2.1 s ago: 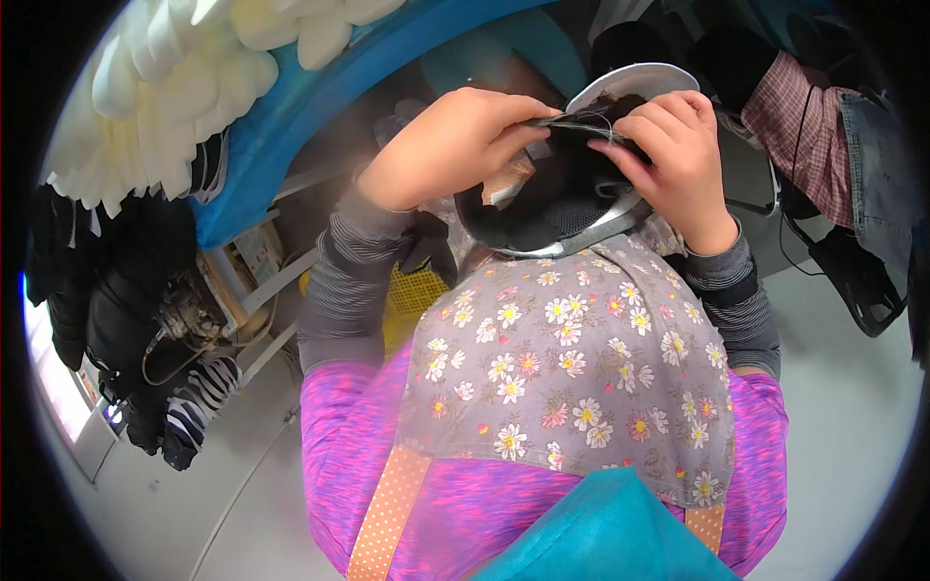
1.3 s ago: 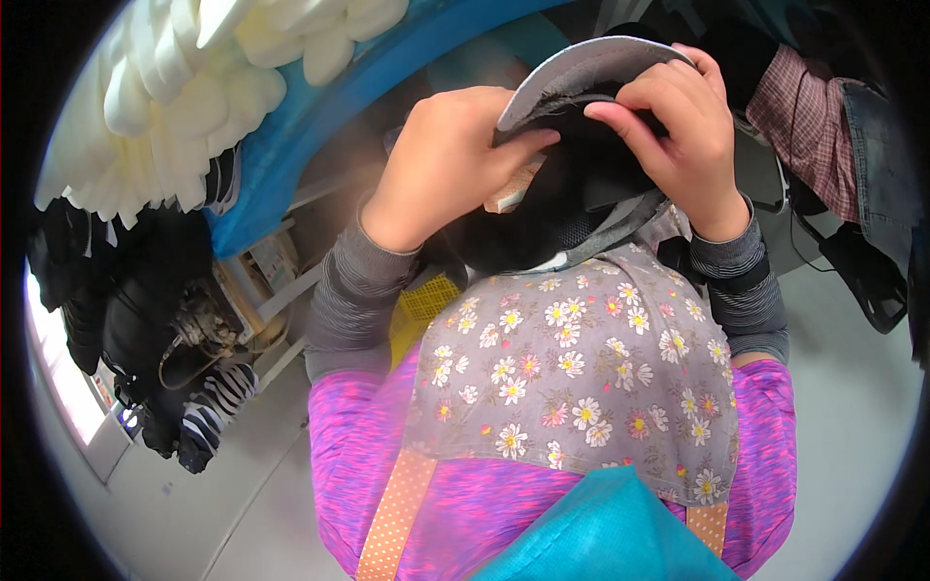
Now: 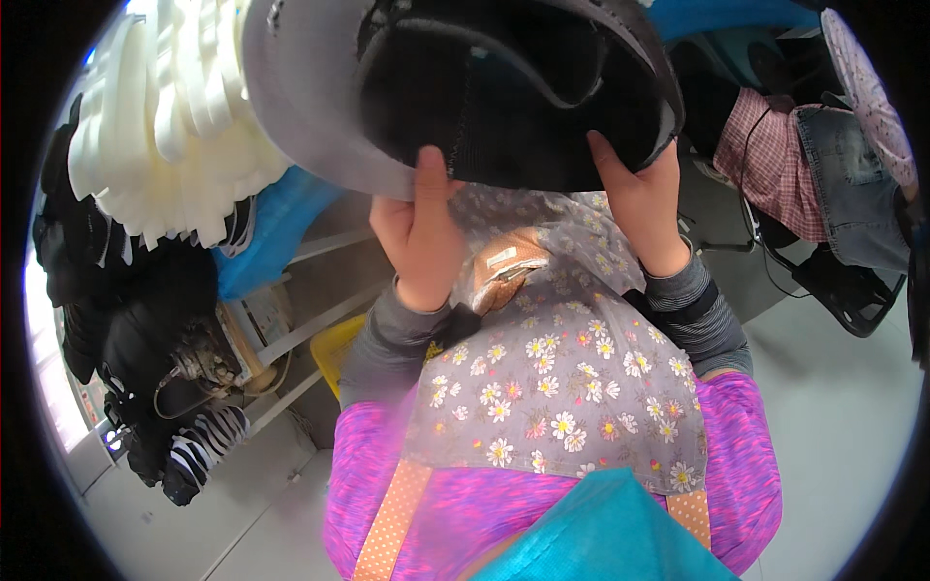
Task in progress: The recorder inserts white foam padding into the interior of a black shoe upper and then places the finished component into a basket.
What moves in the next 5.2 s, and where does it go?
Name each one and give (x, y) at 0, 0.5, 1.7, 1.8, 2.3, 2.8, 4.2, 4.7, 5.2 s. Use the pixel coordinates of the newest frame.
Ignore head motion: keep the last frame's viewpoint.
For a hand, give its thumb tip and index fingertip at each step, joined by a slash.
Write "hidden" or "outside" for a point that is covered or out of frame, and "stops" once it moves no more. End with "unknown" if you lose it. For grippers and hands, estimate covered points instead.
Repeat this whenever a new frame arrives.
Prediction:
black shoe upper with white toe trim: (487, 90) (470, 263) (496, 292) (479, 267) (498, 282) (501, 279) (503, 291) (501, 275) (493, 269)
left hand: (432, 152)/(443, 168) (409, 227)/(370, 264) (514, 247)/(494, 246) (533, 281)/(514, 281) (499, 239)/(478, 241) (501, 223)/(478, 220) (493, 227)/(474, 234) (515, 276)/(476, 262) (469, 227)/(445, 242)
right hand: (590, 141)/(639, 76) (556, 204)/(514, 137) (545, 233)/(514, 221) (541, 213)/(511, 205) (529, 216)/(535, 211) (535, 212)/(514, 198) (521, 224)/(500, 211) (508, 207)/(498, 188) (503, 194)/(495, 186)

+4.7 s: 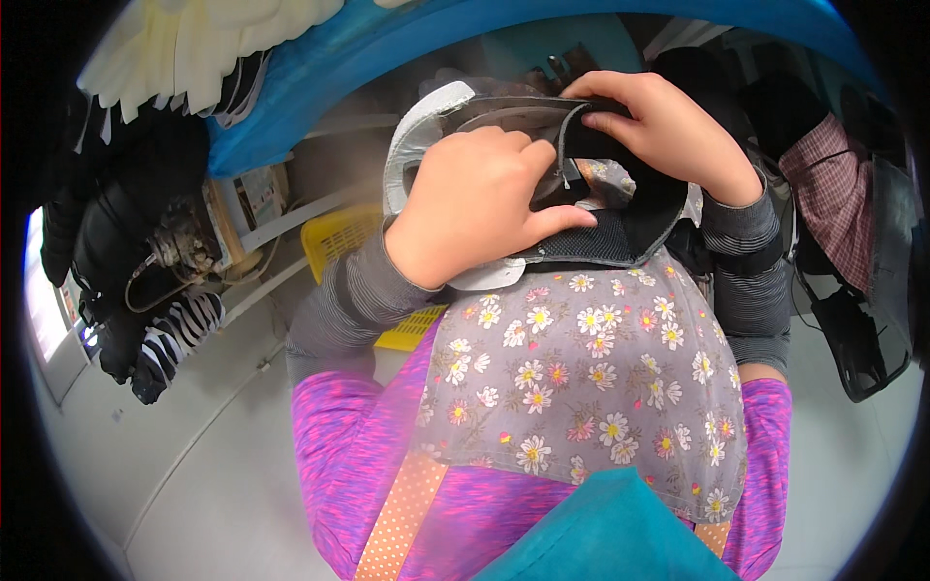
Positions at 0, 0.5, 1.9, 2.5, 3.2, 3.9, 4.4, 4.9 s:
black shoe upper with white toe trim: (559, 196) (551, 186) (550, 180) (554, 171) (544, 178) (546, 170) (541, 134) (340, 14)
left hand: (579, 203)/(535, 172) (536, 127)/(500, 137) (533, 98)/(493, 107) (522, 118)/(489, 101) (471, 120)/(406, 129) (483, 128)/(431, 123) (375, 81)/(386, 71) (456, 16)/outside
right hand: (588, 119)/(578, 94) (588, 101)/(576, 90) (605, 105)/(592, 93) (577, 95)/(574, 77) (633, 121)/(620, 98) (577, 105)/(597, 80) (620, 64)/(623, 28) outside

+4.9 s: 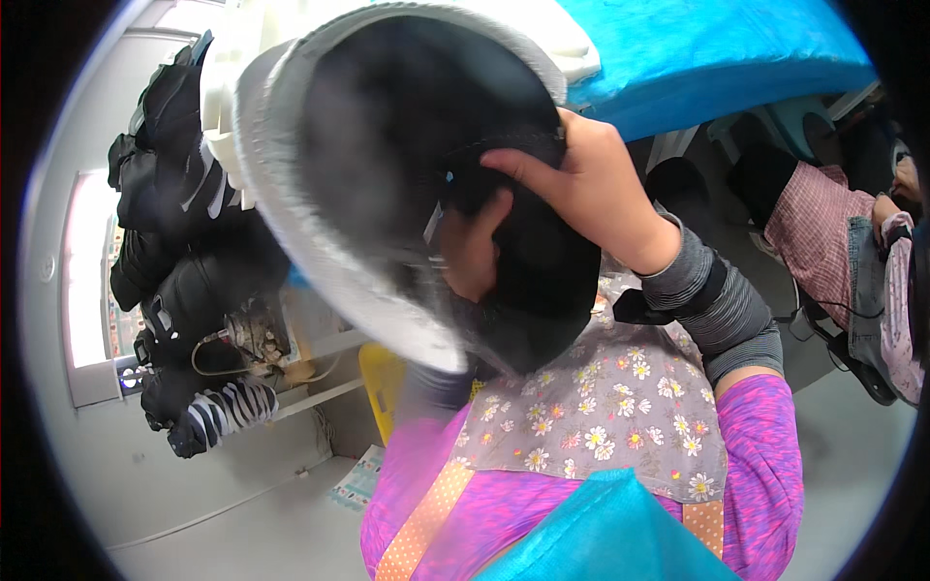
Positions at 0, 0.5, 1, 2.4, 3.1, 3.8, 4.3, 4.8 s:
black shoe upper with white toe trim: (429, 189) (418, 206) (387, 264) (449, 311) (664, 232) (683, 264) (656, 275) (688, 267)
left hand: (491, 189)/(489, 162) (449, 172)/(476, 146) (411, 189)/(436, 156) (446, 208)/(485, 197) (591, 216)/(581, 208) (633, 267)/(612, 260) (615, 273)/(593, 268) (626, 265)/(603, 262)
right hand: (498, 155)/(510, 130) (507, 158)/(507, 144) (501, 199)/(503, 161) (526, 175)/(536, 153) (634, 128)/(609, 93) (644, 156)/(625, 151) (598, 246)/(601, 118) (635, 144)/(637, 135)

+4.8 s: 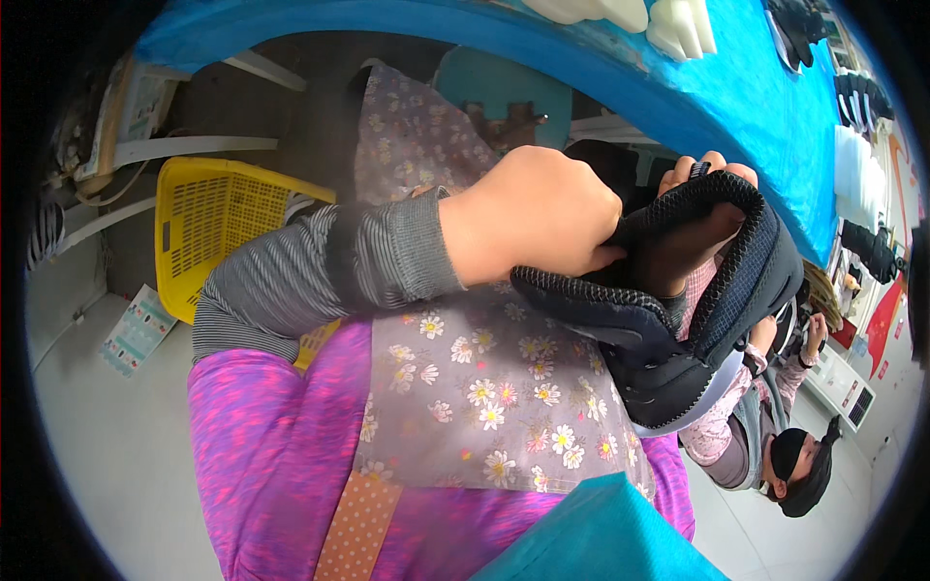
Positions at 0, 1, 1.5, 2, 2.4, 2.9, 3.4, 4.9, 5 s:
black shoe upper with white toe trim: (676, 305) (654, 348) (672, 323) (652, 314) (660, 289) (662, 307) (676, 264) (711, 241) (718, 243)
left hand: (600, 249)/(577, 228) (622, 256)/(587, 241) (617, 277)/(599, 247) (608, 251)/(567, 223) (625, 204)/(576, 185) (638, 237)/(575, 207) (616, 279)/(572, 246) (621, 230)/(586, 215) (628, 235)/(594, 218)
right hand: (725, 185)/(705, 163) (615, 230)/(639, 184) (697, 228)/(699, 186) (631, 196)/(618, 191) (715, 175)/(730, 157) (697, 193)/(672, 179) (632, 179)/(588, 174) (694, 191)/(686, 160) (693, 189)/(684, 158)

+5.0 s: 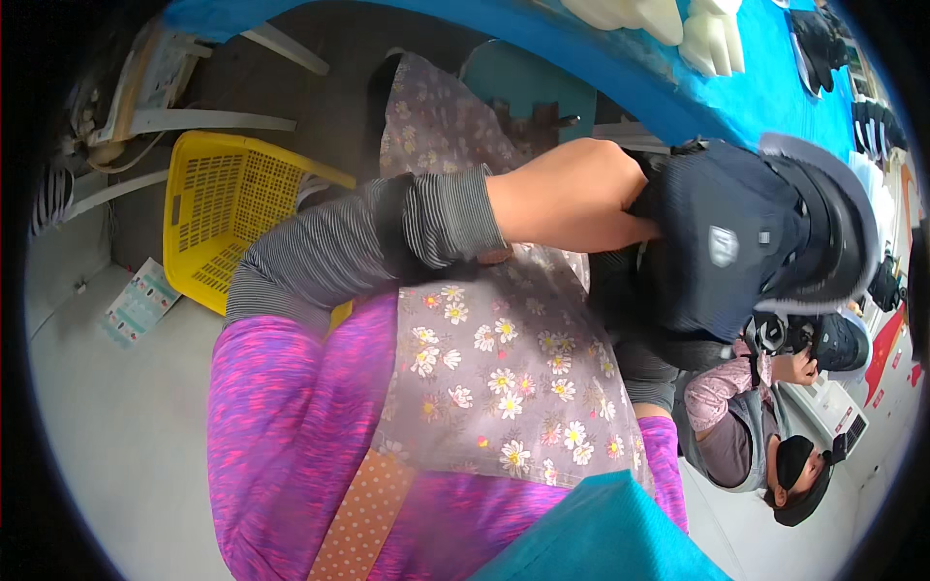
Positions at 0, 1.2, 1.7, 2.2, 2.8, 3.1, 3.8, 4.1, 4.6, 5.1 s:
black shoe upper with white toe trim: (734, 247) (680, 198) (438, 50) (400, 68) (324, 133) (384, 218) (487, 217) (682, 221) (765, 184) (745, 60)
left hand: (652, 233)/(619, 216) (592, 130)/(611, 93) (563, 40)/(561, 41) (530, 9)/(546, 25) (519, 24)/(520, 14) (500, 29)/(499, 15) (504, 61)/(497, 44) (576, 104)/(583, 109) (652, 302)/(717, 51) (665, 67)/(650, 5)
right hand: (714, 195)/(707, 166) (665, 173)/(673, 164) (623, 68)/(691, 55) (624, 68)/(664, 73) (597, 92)/(640, 86) (628, 80)/(665, 81) (637, 73)/(643, 65) (720, 139)/(703, 106) (620, 102)/(631, 70) (669, 190)/(679, 42)

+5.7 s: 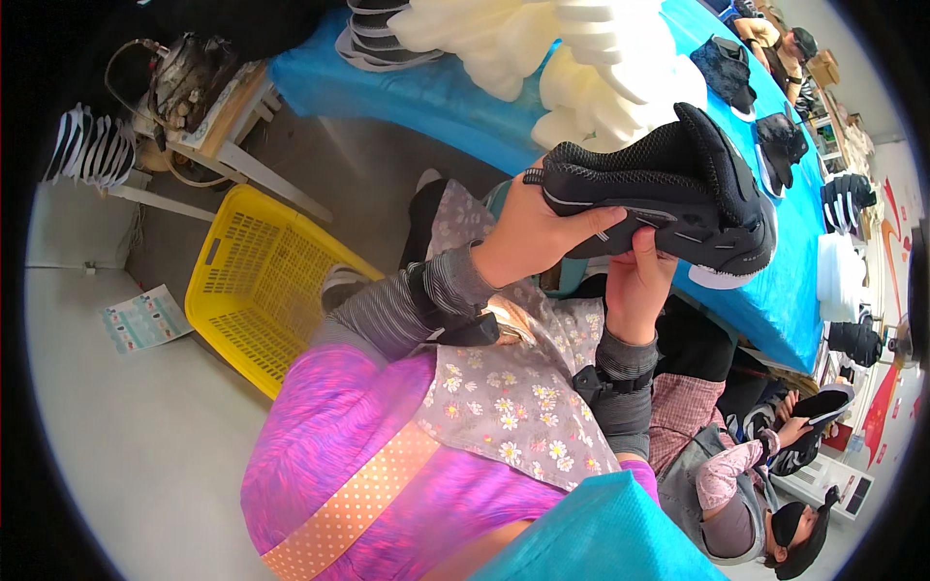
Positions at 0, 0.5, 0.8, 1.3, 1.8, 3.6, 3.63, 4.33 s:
black shoe upper with white toe trim: (668, 200) (612, 210) (493, 204) (275, 263) (338, 307) (353, 314) stops
left hand: (618, 220)/(607, 178) (525, 237)/(528, 194) (417, 282)/(410, 243) (297, 311)/(284, 311) (361, 327)/(356, 332) (383, 335)/(378, 344) (380, 336)/(377, 343) (385, 339)/(371, 341)
right hand: (648, 230)/(659, 197) (588, 259)/(606, 228) (511, 266)/(519, 235) (447, 293)/(434, 265) (496, 287)/(487, 271) (505, 299)/(499, 287) stops

